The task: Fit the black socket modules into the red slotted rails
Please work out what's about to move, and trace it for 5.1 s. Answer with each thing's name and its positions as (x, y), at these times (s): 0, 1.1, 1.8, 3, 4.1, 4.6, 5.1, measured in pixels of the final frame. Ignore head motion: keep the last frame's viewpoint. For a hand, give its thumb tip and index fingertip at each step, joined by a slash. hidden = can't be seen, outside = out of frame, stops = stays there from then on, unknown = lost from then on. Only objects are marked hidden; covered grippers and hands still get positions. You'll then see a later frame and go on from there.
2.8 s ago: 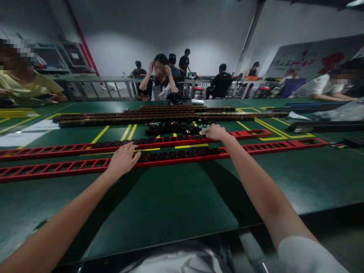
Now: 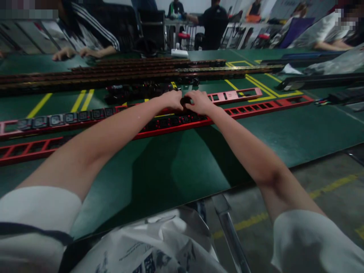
red slotted rail with black sockets: (145, 111) (151, 108) (153, 108) (156, 108) stops
right hand: (185, 105)/(185, 98) (198, 104)/(194, 103) (200, 105)/(195, 104) (195, 105)/(193, 104) (193, 107)/(193, 105) (194, 107)/(192, 105) (197, 106)/(194, 105)

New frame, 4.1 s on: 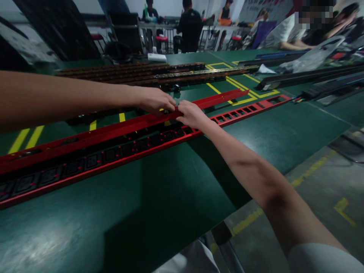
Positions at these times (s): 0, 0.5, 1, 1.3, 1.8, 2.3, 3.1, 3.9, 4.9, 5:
left hand: (163, 115)/(169, 116) (169, 120)/(176, 116) (166, 119)/(173, 116) (163, 113)/(172, 112) (164, 113)/(171, 117) (161, 119)/(179, 116) (162, 112)/(168, 112) (165, 110)/(167, 112) unknown

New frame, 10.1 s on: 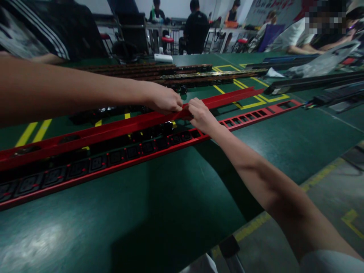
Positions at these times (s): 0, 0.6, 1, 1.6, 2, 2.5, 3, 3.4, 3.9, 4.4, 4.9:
red slotted rail with black sockets: (140, 122) (140, 124) (141, 124) (141, 125) (142, 125) (141, 125) (142, 126) (141, 126) (142, 129) (142, 129) (145, 130)
left hand: (173, 113)/(173, 118) (171, 114)/(177, 118) (171, 114)/(178, 118) (171, 115)/(177, 117) (169, 114)/(177, 116) (171, 117)/(183, 118) (173, 122)/(182, 118) (177, 120)/(176, 117) (175, 121)/(175, 119) (175, 123)/(177, 117) (181, 125)/(184, 122)
right hand: (187, 114)/(186, 116) (190, 117)/(185, 117) (188, 117)/(185, 118) (188, 117)/(183, 117) (188, 116)/(182, 116) (189, 116)/(182, 113) (187, 119)/(180, 116) (188, 119)/(181, 117) (181, 126)/(182, 119) (190, 118)/(185, 116) (191, 117)/(186, 114)

